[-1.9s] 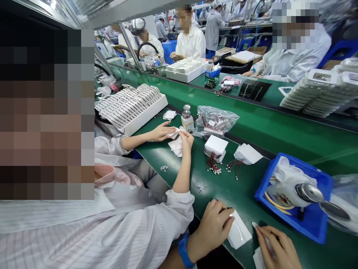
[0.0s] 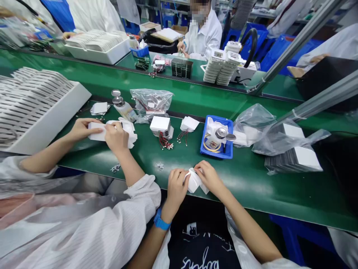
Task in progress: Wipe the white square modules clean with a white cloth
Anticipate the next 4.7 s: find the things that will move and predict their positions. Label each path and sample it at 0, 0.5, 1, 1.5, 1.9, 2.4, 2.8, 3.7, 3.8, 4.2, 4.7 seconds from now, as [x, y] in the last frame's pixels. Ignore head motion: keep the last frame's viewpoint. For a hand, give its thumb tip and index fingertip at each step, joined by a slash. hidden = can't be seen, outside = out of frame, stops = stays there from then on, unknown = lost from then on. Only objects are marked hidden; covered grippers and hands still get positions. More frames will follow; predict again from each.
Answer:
white cloth: [204, 187] [201, 187] [202, 180] [189, 169] [213, 192] [210, 199] [208, 198] [200, 185] [201, 185] [217, 179] [223, 180]
left hand: [188, 175]/[190, 173] [188, 175]/[189, 174] [187, 175]/[189, 174] [187, 175]/[189, 174] [188, 175]/[189, 172] [188, 175]/[189, 172] [188, 175]/[190, 172] [187, 175]/[186, 172] [188, 175]/[186, 172] [186, 173]/[185, 171] [194, 190]/[187, 172]
right hand: [196, 168]/[194, 172] [192, 168]/[191, 171] [195, 163]/[194, 167] [190, 167]/[189, 170] [205, 175]/[205, 177] [204, 180]/[203, 182] [203, 179]/[202, 181] [190, 167]/[190, 170] [192, 165]/[191, 169] [214, 167]/[210, 166] [197, 185]/[195, 176]

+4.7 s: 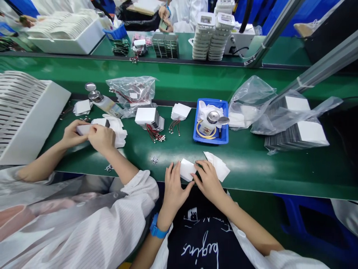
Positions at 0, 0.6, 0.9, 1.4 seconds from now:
small stack of white square modules: [187, 170] [191, 178] [194, 185] [195, 192]
left hand: [191, 179]/[181, 162] [192, 187]/[188, 170] [197, 196]/[194, 172] [202, 191]/[200, 189]
right hand: [193, 174]/[191, 166] [193, 173]/[192, 165] [192, 168]/[190, 169] [192, 177]/[190, 178]

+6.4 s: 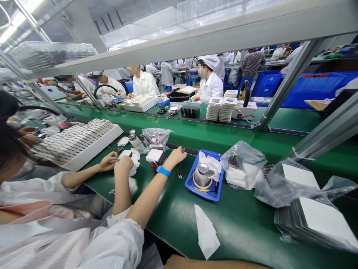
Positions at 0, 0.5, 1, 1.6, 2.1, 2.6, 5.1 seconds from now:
stack of white square modules with red wires: [182, 151] [168, 183] [163, 212] [170, 199] [170, 200] [171, 200] [174, 220]
left hand: [188, 152]/[185, 149] [165, 176]/[173, 177] [156, 199]/[164, 194] [162, 197]/[164, 189] [163, 195]/[170, 195] [162, 194]/[170, 199] [174, 236]/[174, 200]

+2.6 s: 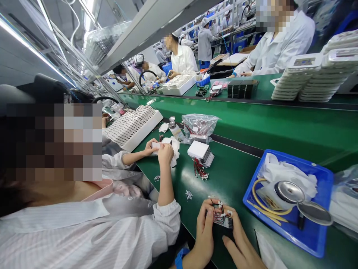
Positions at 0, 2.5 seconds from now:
stack of white square modules with red wires: [222, 217] [232, 258]
left hand: [211, 208]/[219, 215] outside/[230, 226]
right hand: [225, 230]/[219, 210] [227, 229]/[226, 231]

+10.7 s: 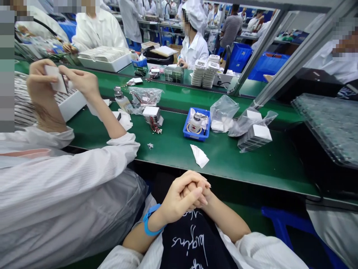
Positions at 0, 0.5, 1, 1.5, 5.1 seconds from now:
left hand: [202, 188]/[208, 188] [199, 189]/[206, 178] [179, 150]/[189, 152] [175, 149]/[183, 149] [188, 159]/[191, 153]
right hand: [194, 180]/[195, 197] [208, 172]/[202, 200] [210, 161]/[188, 161] [203, 150]/[194, 151] unknown

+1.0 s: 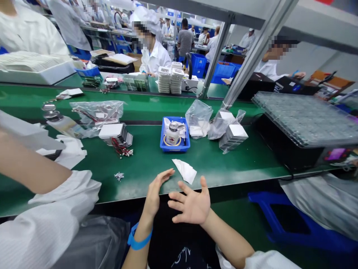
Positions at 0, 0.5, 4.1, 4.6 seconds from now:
left hand: [160, 174]/[172, 171] [154, 173]/[164, 169] [174, 179]/[175, 170] [174, 178]/[175, 169]
right hand: [199, 175]/[174, 184] [188, 165]/[178, 169] unknown

